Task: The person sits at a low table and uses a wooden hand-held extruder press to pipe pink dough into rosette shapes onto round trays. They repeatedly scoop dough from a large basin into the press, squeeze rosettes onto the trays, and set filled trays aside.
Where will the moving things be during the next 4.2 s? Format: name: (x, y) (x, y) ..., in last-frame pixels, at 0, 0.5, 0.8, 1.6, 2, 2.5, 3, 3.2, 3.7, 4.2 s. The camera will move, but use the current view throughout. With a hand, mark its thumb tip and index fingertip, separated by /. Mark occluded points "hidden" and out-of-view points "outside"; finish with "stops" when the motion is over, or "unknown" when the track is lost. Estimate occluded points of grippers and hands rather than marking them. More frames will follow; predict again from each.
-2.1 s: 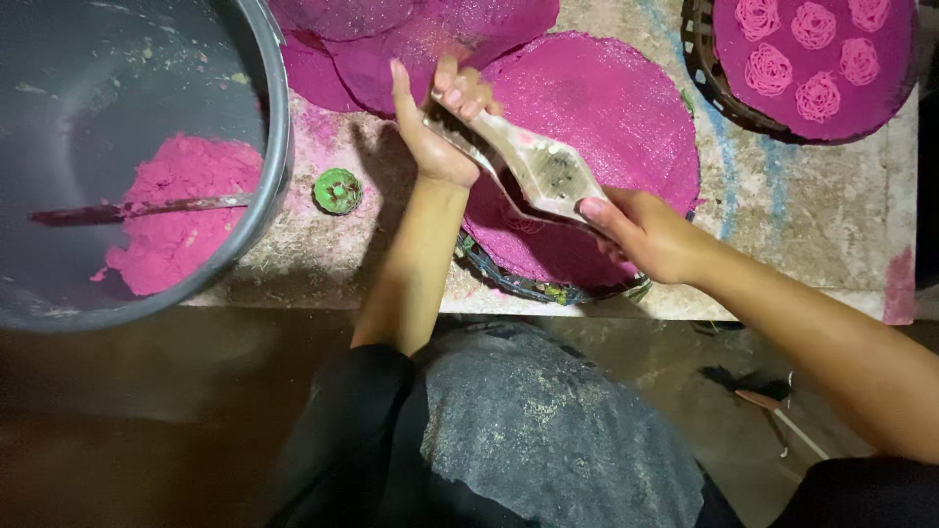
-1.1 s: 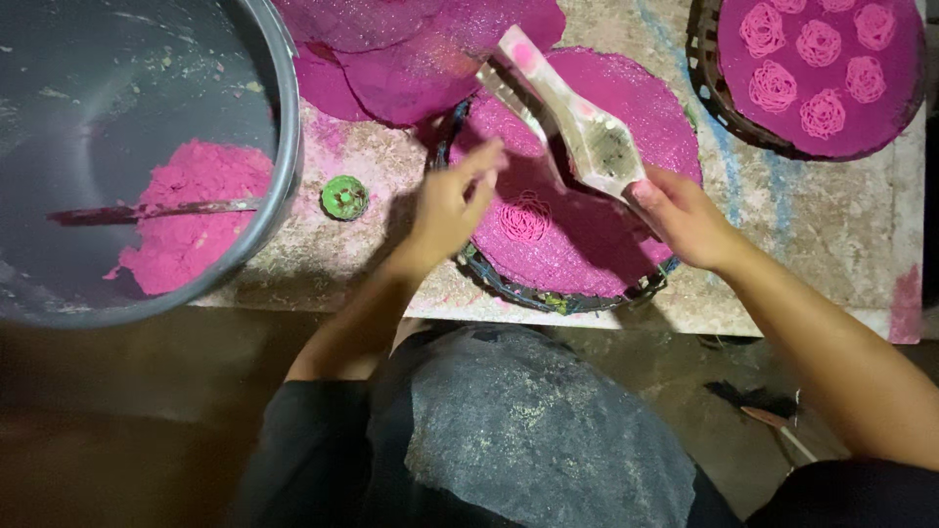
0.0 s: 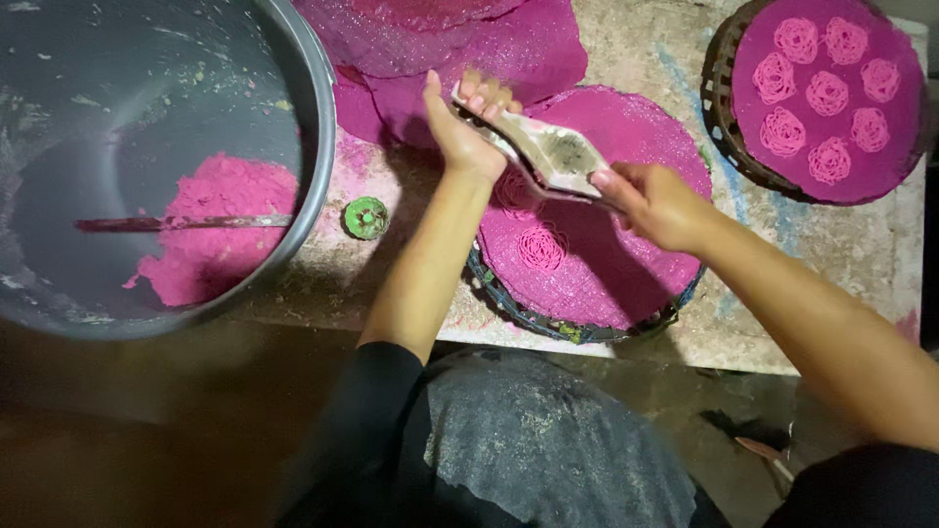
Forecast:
wooden extruder press: (560, 157) (568, 132) (612, 120) (748, 246) (762, 260) (715, 242) (500, 340) (351, 390) (58, 239) outside
thin wooden spatula: (183, 223) (183, 223) (183, 223) (183, 223) (183, 223) (183, 223) (183, 223) (183, 223) (178, 209) (173, 198)
left hand: (429, 65)/(462, 98) (496, 86)/(546, 127) (500, 155)/(504, 122) (544, 217)/(538, 213) (518, 222)/(534, 210) (518, 215)/(531, 205) (488, 332)/(497, 282) (358, 368)/(369, 350) (24, 241)/(59, 221) (24, 196)/(17, 183)
right hand: (595, 176)/(599, 191) (605, 160)/(609, 178) (640, 158)/(635, 181) (768, 299)/(714, 273) (783, 313)/(726, 281) (739, 298)/(687, 276) (542, 382)/(549, 311) (411, 404)/(405, 320) (231, 212)/(220, 180) (255, 206)/(240, 180)

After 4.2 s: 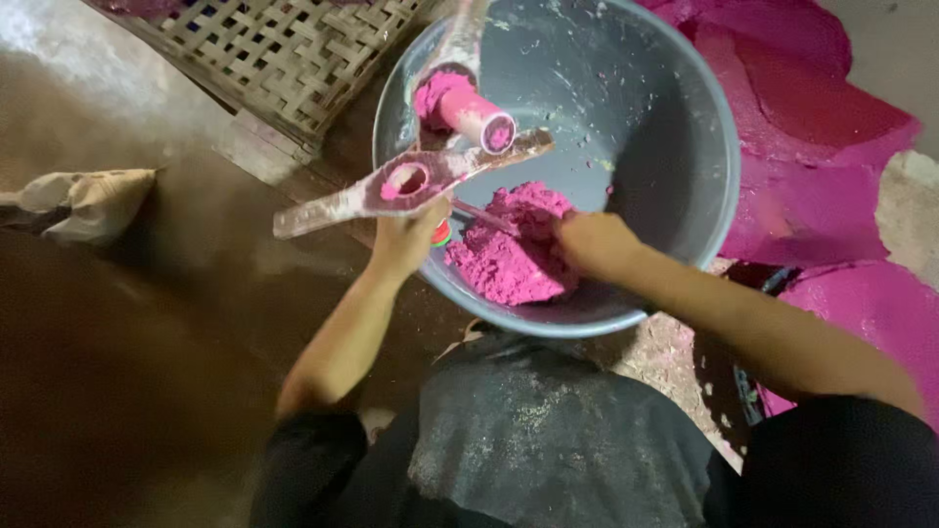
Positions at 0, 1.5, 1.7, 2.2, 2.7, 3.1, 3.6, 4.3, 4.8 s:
wooden extruder press: (418, 169) (486, 202) (481, 172) (474, 176) (477, 170) (482, 166) (441, 119) (503, 151) (513, 227)
thin wooden spatula: (506, 226) (605, 219) (584, 165) (530, 181) (527, 179) (525, 182) (506, 171) (558, 279) (558, 279)
left hand: (451, 196)/(449, 183) (507, 212)/(498, 158) (508, 191)/(493, 156) (482, 195)/(492, 154) (494, 195)/(490, 147) (488, 177)/(486, 125) (469, 141)/(446, 79) (502, 208)/(512, 196) (531, 260)/(539, 218)
right hand: (568, 261)/(560, 233) (644, 215)/(617, 212) (625, 170)/(606, 165) (592, 191)/(568, 177) (595, 195)/(580, 178) (575, 192)/(570, 181) (556, 216)/(544, 179) (598, 160)/(570, 106) (590, 252)/(599, 185)

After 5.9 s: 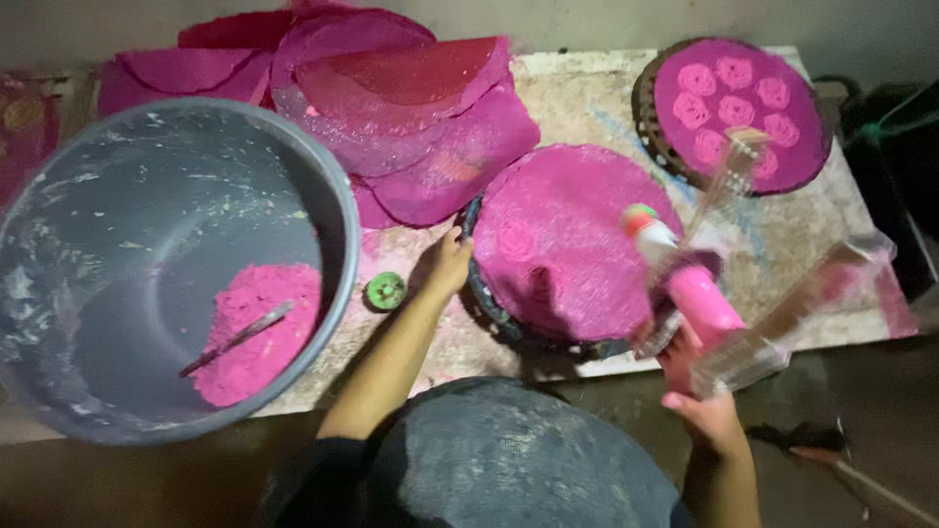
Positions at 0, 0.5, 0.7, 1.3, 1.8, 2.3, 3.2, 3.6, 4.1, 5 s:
wooden extruder press: (707, 311) (776, 272) (723, 248) (582, 282) (576, 243) (568, 232) (591, 232) (659, 251) (712, 270) (571, 278)
left hand: (474, 227)/(464, 211) (461, 271)/(453, 247) (456, 290)/(450, 271) (470, 210)/(513, 153) (454, 171)/(481, 157) (449, 158)/(479, 152) (498, 253)/(499, 230) (501, 297)/(503, 268) (520, 293)/(534, 274) (440, 177)/(501, 158)
right hand: (664, 396)/(671, 342) (739, 355)/(731, 288) (704, 337)/(694, 273) (661, 300)/(608, 338) (635, 271)/(619, 292) (615, 255)/(606, 277) (636, 263)/(609, 262) (697, 300)/(632, 282) (740, 334)/(675, 291) (629, 283)/(593, 314)

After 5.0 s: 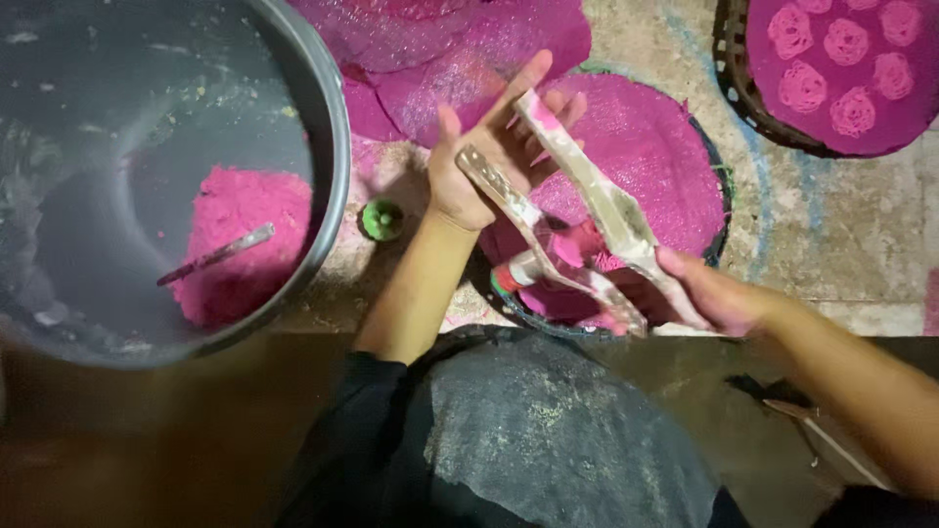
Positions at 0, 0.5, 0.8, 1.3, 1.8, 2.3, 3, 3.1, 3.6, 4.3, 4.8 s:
wooden extruder press: (594, 238) (574, 193) (588, 169) (593, 156) (607, 149) (596, 152) (571, 102) (571, 115) (593, 97) (620, 203) (639, 200)
left hand: (453, 95)/(536, 75) (453, 84)/(479, 97) (465, 62)/(491, 76) (468, 40)/(501, 51) (509, 179)/(514, 156) (452, 22)/(511, 45) outside/(475, 28) (447, 10)/(474, 41) (514, 25)/(555, 59) (506, 72)/(559, 91) (533, 79)/(559, 118)
right hand: (659, 248)/(608, 271) (621, 222)/(616, 241) (627, 203)/(626, 234) (632, 190)/(632, 224) (649, 184)/(633, 208) (648, 169)/(620, 220) (609, 129)/(615, 163) (610, 134)/(614, 176) (631, 122)/(628, 156) (676, 221)/(653, 273) (677, 227)/(668, 242)

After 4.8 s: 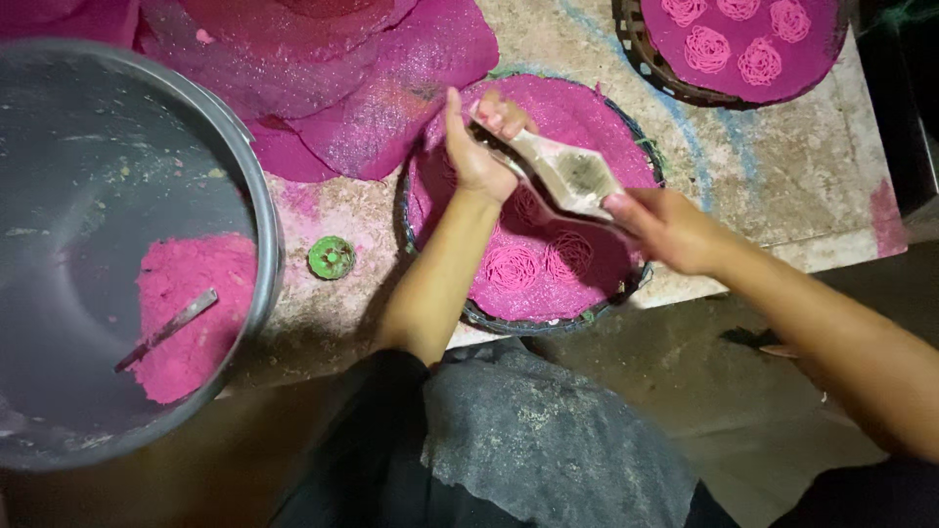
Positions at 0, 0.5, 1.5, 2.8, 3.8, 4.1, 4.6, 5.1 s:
wooden extruder press: (572, 179) (575, 165) (543, 157) (63, 293) outside outside outside outside
thin wooden spatula: (167, 330) (167, 330) (167, 330) hidden outside outside outside outside
left hand: (447, 85)/(479, 117) (452, 76)/(483, 105) (521, 203)/(508, 165) (96, 342)/(117, 333) outside/(8, 333) outside (22, 313)/outside (19, 317)/outside
right hand: (611, 197)/(611, 214) (612, 185)/(617, 193) (595, 230)/(597, 200) (146, 204)/(72, 187) (84, 199)/outside (94, 244)/(35, 225) (77, 177)/(41, 154) (134, 189)/(56, 193)

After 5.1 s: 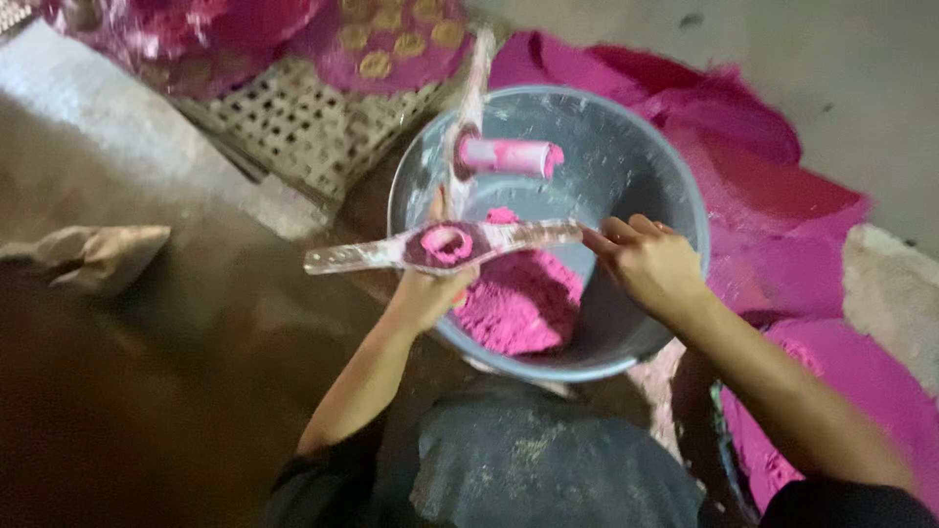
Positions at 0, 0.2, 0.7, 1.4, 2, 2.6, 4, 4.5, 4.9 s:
wooden extruder press: (448, 238) (419, 239) (433, 250) (465, 258) (490, 263) (430, 208) (443, 211) (556, 285) (528, 301)
thin wooden spatula: (581, 233) (557, 299) (515, 316) (601, 321) (555, 289) (506, 255) (540, 238) hidden hidden
left hand: (473, 269)/(460, 231) (454, 260)/(447, 246) (458, 254)/(434, 219) (495, 272)/(486, 218) (499, 292)/(503, 240) (458, 222)/(440, 179) (450, 224)/(443, 197) (534, 320)/(553, 282) (496, 253)/(516, 250)
right hand: (604, 259)/(570, 231) (590, 307)/(547, 291) (552, 334)/(549, 329) (647, 332)/(620, 320) (545, 289)/(544, 275) (544, 296)/(529, 266) (593, 279)/(583, 258) (635, 231)/(660, 162) (575, 324)/(591, 304)

